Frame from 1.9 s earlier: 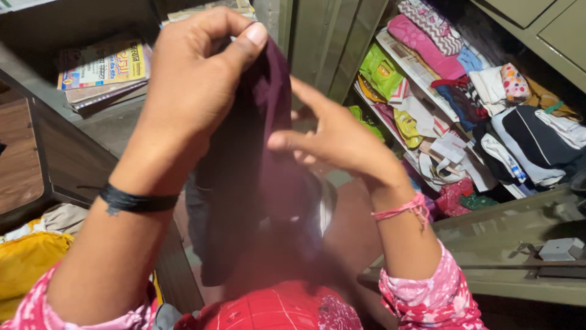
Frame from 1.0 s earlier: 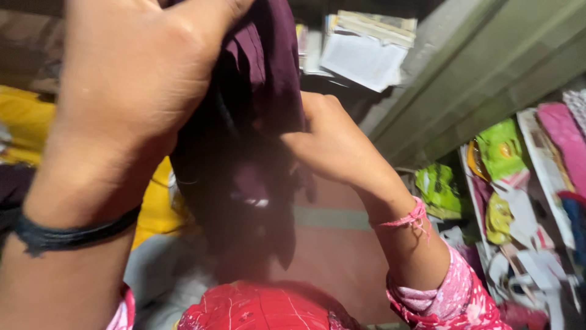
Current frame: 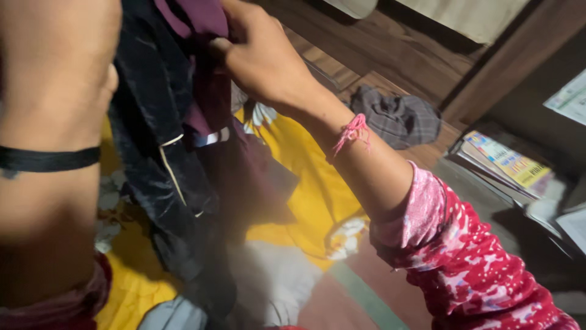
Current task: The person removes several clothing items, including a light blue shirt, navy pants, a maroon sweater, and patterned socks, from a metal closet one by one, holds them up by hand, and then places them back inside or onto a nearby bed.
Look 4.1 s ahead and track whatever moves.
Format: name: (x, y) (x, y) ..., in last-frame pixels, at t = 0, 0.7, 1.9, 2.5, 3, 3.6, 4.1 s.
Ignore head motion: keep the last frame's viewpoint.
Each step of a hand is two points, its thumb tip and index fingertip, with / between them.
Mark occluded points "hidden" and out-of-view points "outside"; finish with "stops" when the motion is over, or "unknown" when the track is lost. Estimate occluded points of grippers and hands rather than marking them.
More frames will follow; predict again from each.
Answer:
maroon and black garments bunch: (197, 147) (227, 176) (227, 176) hidden hidden hidden hidden
right hand: (213, 45)/(195, 8) (239, 77)/(233, 77) outside outside unknown

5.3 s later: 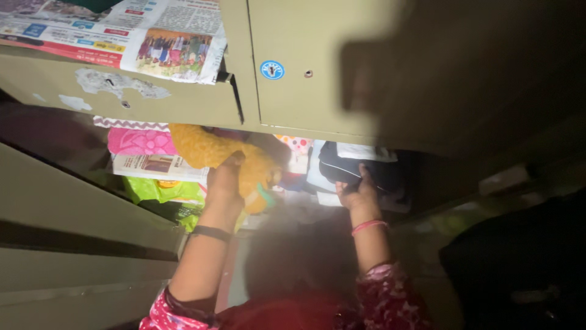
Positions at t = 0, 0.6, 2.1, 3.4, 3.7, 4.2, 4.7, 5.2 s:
mustard cloth with green tassel: (229, 163) (211, 185) (76, 253) hidden outside hidden hidden hidden
navy pants with white piping: (357, 169) (298, 182) (188, 282) hidden hidden hidden hidden hidden
small white cloth: (364, 152) (277, 158) (67, 244) hidden hidden hidden hidden hidden
left hand: (240, 155)/(238, 154) (232, 178)/(235, 179) (74, 275)/(41, 252) unknown
right hand: (361, 164)/(352, 166) (295, 186)/(303, 176) (132, 231)/(147, 225) unknown

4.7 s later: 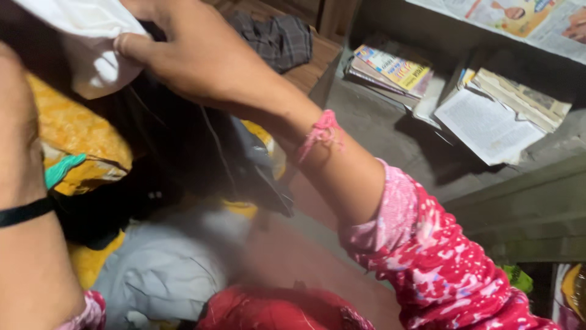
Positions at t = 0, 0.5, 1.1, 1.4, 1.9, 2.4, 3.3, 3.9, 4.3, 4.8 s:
mustard cloth with green tassel: (78, 142) (50, 106) (133, 154) (133, 154) (133, 154) hidden hidden hidden hidden hidden
navy pants with white piping: (197, 138) (142, 148) (196, 172) (196, 172) (196, 172) hidden hidden hidden hidden hidden
small white cloth: (87, 37) (37, 23) (176, 147) (176, 147) (176, 147) hidden hidden hidden hidden hidden
left hand: (43, 51)/(34, 36) outside (57, 78)/(29, 50) (166, 79)/(160, 57) (401, 135)/(410, 123) outside outside outside outside outside
right hand: (122, 43)/(101, 18) (39, 54)/(31, 42) (99, 82)/(124, 72) (200, 87)/(210, 77) (481, 161)/(474, 145) outside outside outside outside outside

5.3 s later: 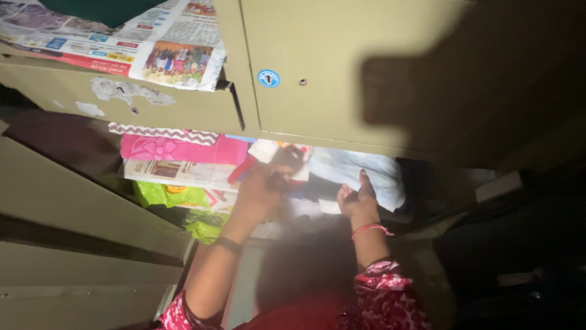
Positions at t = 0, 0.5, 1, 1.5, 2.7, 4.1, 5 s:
light blue checked shirt: (357, 174) (345, 173) (344, 183) (326, 186) (330, 191) (206, 289) outside
polka-dot, white and red clothes bundle: (279, 154) (279, 154) (280, 161) (292, 168) (297, 175) (118, 294) outside
left hand: (285, 180)/(286, 172) (288, 162)/(276, 152) (262, 182)/(254, 159) (282, 151)/(277, 143) (294, 163)/(275, 166) outside/(77, 321) outside
right hand: (365, 172)/(354, 180) (358, 163)/(357, 162) (354, 180)/(357, 180) (346, 163)/(343, 161) (350, 164)/(343, 162) (211, 264)/(204, 249) outside

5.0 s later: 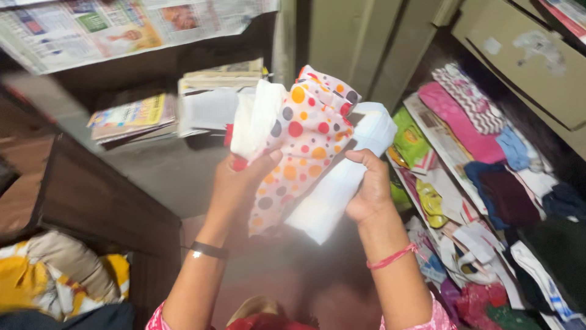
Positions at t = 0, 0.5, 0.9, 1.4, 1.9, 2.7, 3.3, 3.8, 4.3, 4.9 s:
light blue checked shirt: (341, 176) (215, 206) (169, 234) (224, 223) (137, 232) outside outside outside hidden hidden
polka-dot, white and red clothes bundle: (293, 142) (149, 188) (104, 217) (114, 221) outside outside outside outside hidden hidden
left hand: (278, 156)/(277, 140) (106, 213)/(115, 189) (50, 248)/(60, 220) (43, 263)/(57, 226) outside outside outside outside (204, 153)/(203, 145) (415, 109)/(419, 105)
right hand: (353, 154)/(346, 148) (221, 167)/(202, 160) (190, 191)/(153, 183) (200, 224)/(182, 228) (113, 234)/(96, 240) outside outside outside (322, 156)/(306, 139) (484, 125)/(465, 118)

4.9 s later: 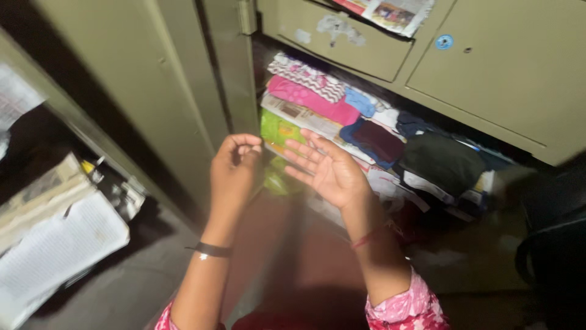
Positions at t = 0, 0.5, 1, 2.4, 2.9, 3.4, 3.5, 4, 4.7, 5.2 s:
blue and maroon garments bunch: (374, 142) (374, 142) (363, 152) (350, 101) (355, 116) (363, 124) (363, 126) (345, 132) (282, 125) (221, 152)
dark green and white folded clothes: (441, 163) (441, 163) (441, 163) (441, 163) (441, 163) (421, 170) (426, 165) (406, 155) (368, 116) (332, 124)
left hand: (256, 151)/(257, 145) (307, 120)/(311, 113) (337, 123)/(341, 119) (348, 113)/(340, 81) (358, 112)/(343, 93) (365, 119)/(353, 98) (366, 120)/(354, 98) (349, 127)/(334, 107) (287, 125)/(268, 108) (226, 149)/(200, 130)
right hand: (318, 139)/(303, 133) (356, 132)/(343, 130) (366, 168)/(361, 176) (369, 90)/(360, 93) (414, 182)/(404, 187) (404, 189)/(422, 189) (397, 191)/(424, 185) (409, 172)/(409, 181) (394, 128)/(395, 136) (365, 131)/(374, 131)

